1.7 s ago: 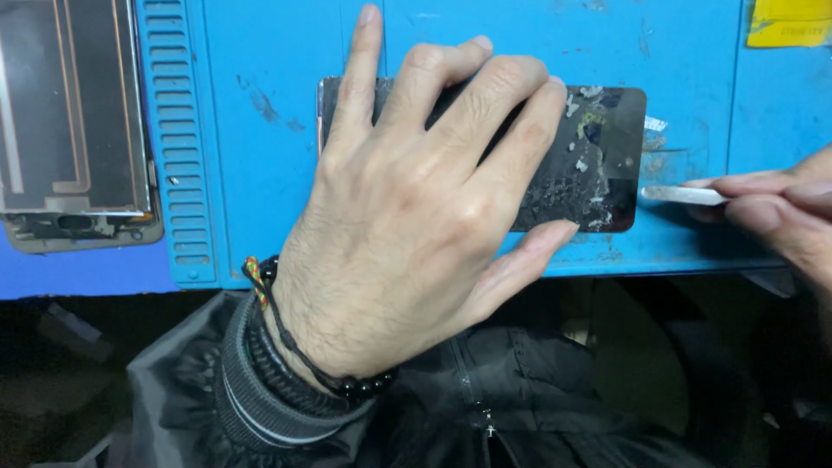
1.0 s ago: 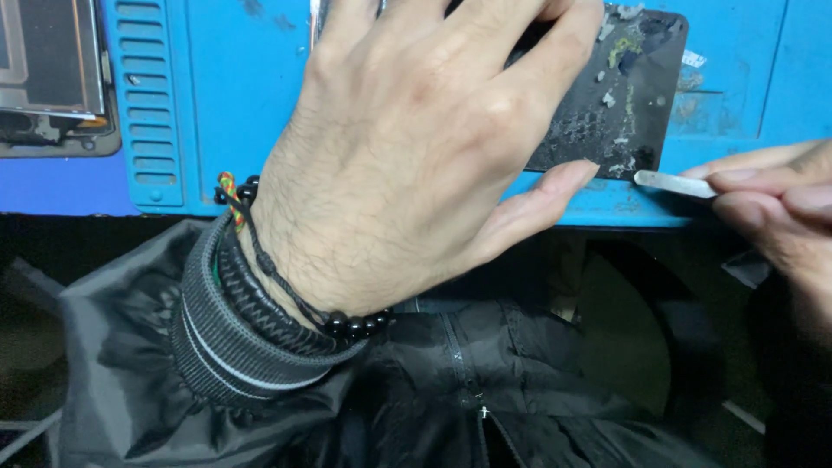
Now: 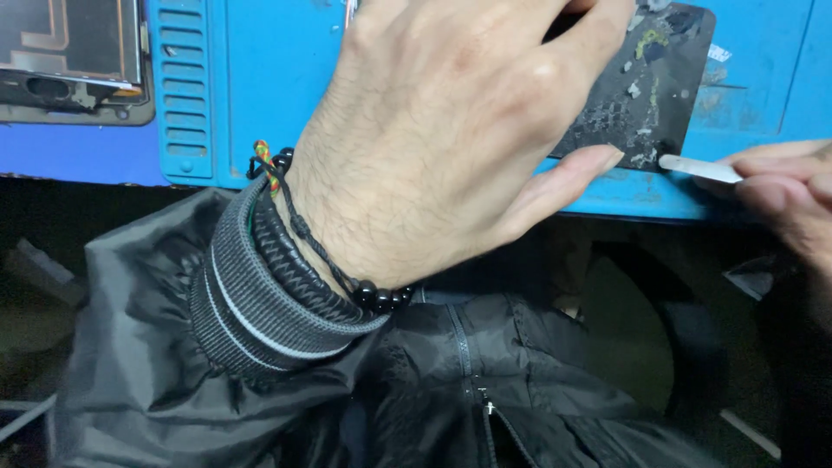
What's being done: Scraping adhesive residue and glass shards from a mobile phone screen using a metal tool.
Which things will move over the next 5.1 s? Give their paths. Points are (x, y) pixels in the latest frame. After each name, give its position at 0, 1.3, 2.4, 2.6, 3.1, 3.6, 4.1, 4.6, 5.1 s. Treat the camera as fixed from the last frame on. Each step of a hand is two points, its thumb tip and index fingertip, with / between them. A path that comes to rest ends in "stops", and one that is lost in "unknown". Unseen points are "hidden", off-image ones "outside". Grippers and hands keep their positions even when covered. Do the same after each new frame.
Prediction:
metal scraper blade tool: (718, 172) (692, 171) (704, 176) (688, 173) (686, 173) (685, 177) (684, 180) (698, 182) (673, 172)
right hand: (763, 183)/(741, 175) (747, 185)/(760, 172) (759, 193)/(759, 180) (736, 192)/(742, 189) (736, 201)/(739, 193) (735, 206)/(749, 183) (734, 203)/(724, 200) (740, 204)/(734, 206) (708, 196)/(720, 185)

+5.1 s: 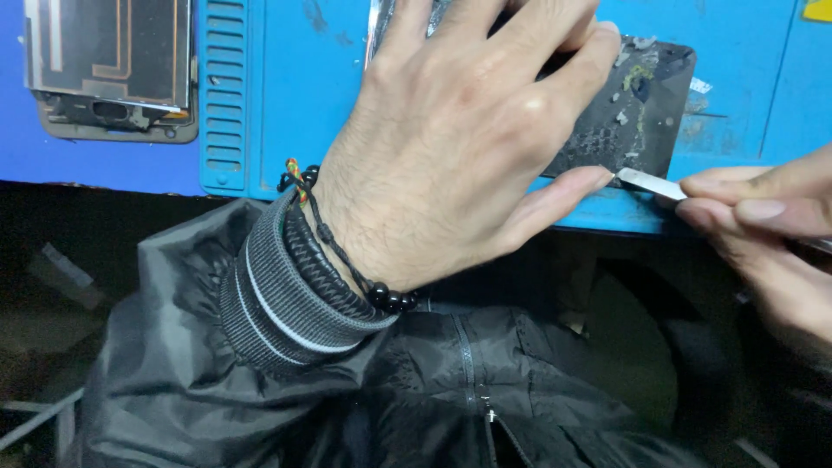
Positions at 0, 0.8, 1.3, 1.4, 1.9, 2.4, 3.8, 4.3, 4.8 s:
right hand: (706, 214)/(719, 204) (695, 208)/(719, 215) (724, 223)/(693, 206) (708, 206)/(729, 211) (719, 229)/(695, 210) (721, 216)/(744, 187) (717, 207)/(747, 188) (726, 215)/(753, 189) (726, 202)/(727, 192)

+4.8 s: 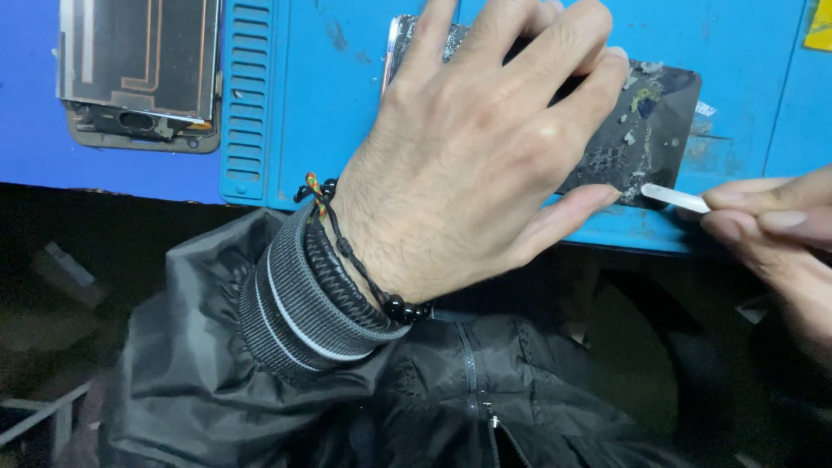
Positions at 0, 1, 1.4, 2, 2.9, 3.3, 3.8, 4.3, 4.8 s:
right hand: (735, 219)/(736, 208) (736, 223)/(738, 220) (734, 224)/(754, 208) (739, 222)/(728, 223) (743, 218)/(743, 215) (744, 221)/(740, 211) (749, 227)/(758, 219) (739, 222)/(732, 217) (742, 223)/(735, 219)

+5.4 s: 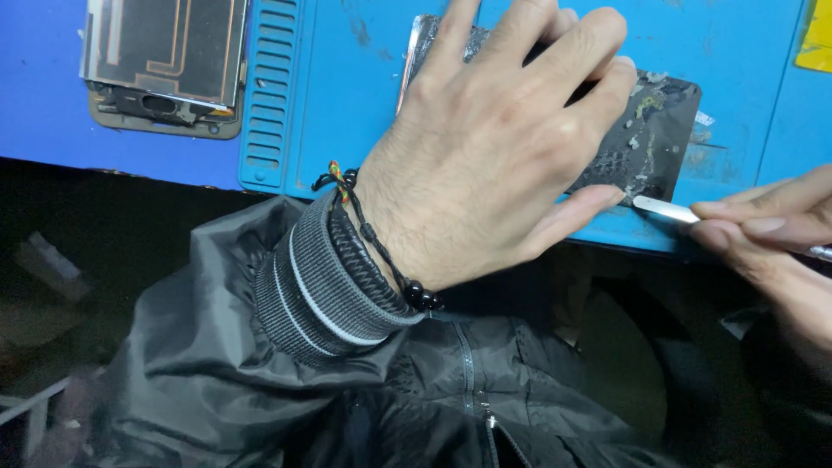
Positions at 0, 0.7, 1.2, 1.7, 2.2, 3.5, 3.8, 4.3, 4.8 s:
metal scraper blade tool: (685, 216) (672, 213) (673, 213) (679, 217) (683, 222) (687, 218) (675, 222) (681, 219) (726, 196)
left hand: (615, 170)/(602, 71) (610, 174)/(599, 70) (611, 178)/(600, 73) (611, 175)/(597, 71) (610, 178)/(598, 73) (620, 174)/(605, 68) (615, 173)/(603, 68) (615, 173)/(603, 68) (629, 179)/(625, 54)
right hand: (730, 233)/(740, 217) (713, 243)/(709, 231) (705, 238)/(729, 226) (717, 242)/(706, 231) (720, 238)/(724, 230) (722, 238)/(737, 229) (710, 243)/(736, 229) (718, 242)/(737, 226) (792, 209)/(773, 195)

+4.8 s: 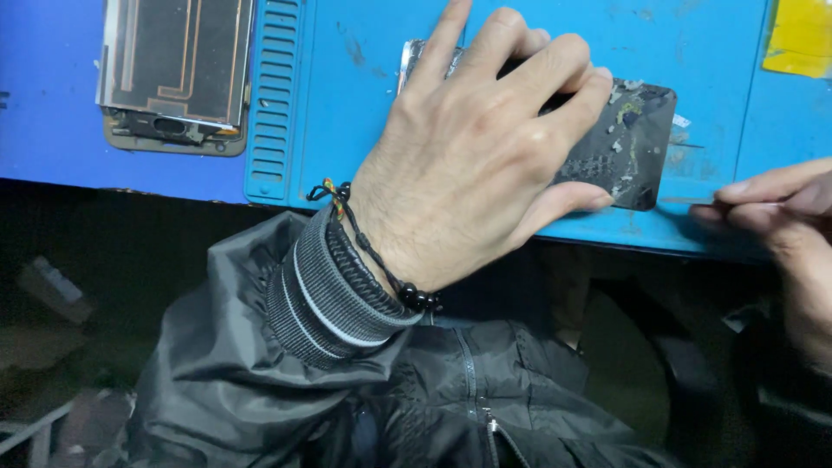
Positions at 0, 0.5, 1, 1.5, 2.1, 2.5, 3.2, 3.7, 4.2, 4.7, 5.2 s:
metal scraper blade tool: (705, 202) (660, 228) (661, 233) (646, 234) (643, 238) (633, 235) (656, 234) (629, 231) stops
left hand: (604, 188)/(589, 77) (593, 200)/(569, 118) (552, 216)/(642, 67) (560, 209)/(553, 160) (552, 219)/(538, 175) (546, 214)/(526, 179) (545, 214)/(530, 168) (549, 210)/(521, 172) stops
right hand: (766, 211)/(748, 199) (686, 236)/(719, 237) (683, 243)/(696, 242) (667, 239)/(704, 251) (667, 245)/(696, 259) (660, 239)/(703, 254) (685, 249)/(722, 242) (658, 241)/(683, 255) (661, 239)/(696, 246) (661, 235)/(682, 254) (658, 238)/(682, 249)

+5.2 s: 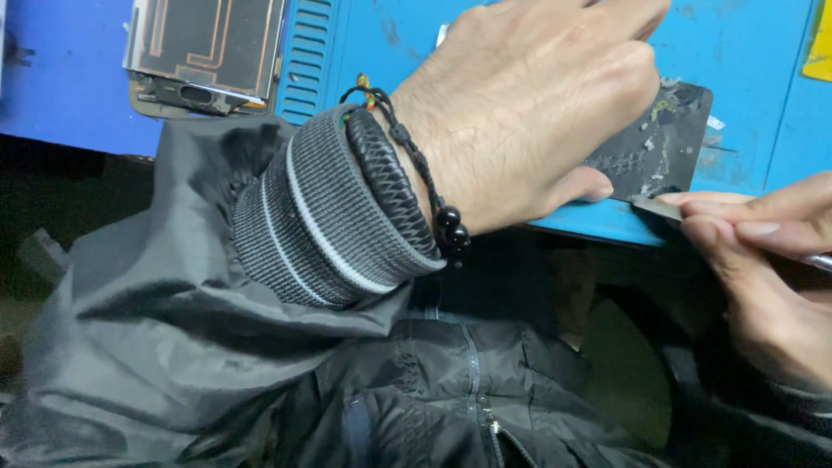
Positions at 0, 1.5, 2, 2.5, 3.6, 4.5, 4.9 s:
right hand: (708, 220)/(738, 231) (710, 221)/(738, 234) (716, 221)/(747, 228) (709, 217)/(748, 235) (710, 213)/(724, 226) (707, 221)/(728, 231) (707, 214)/(714, 231)

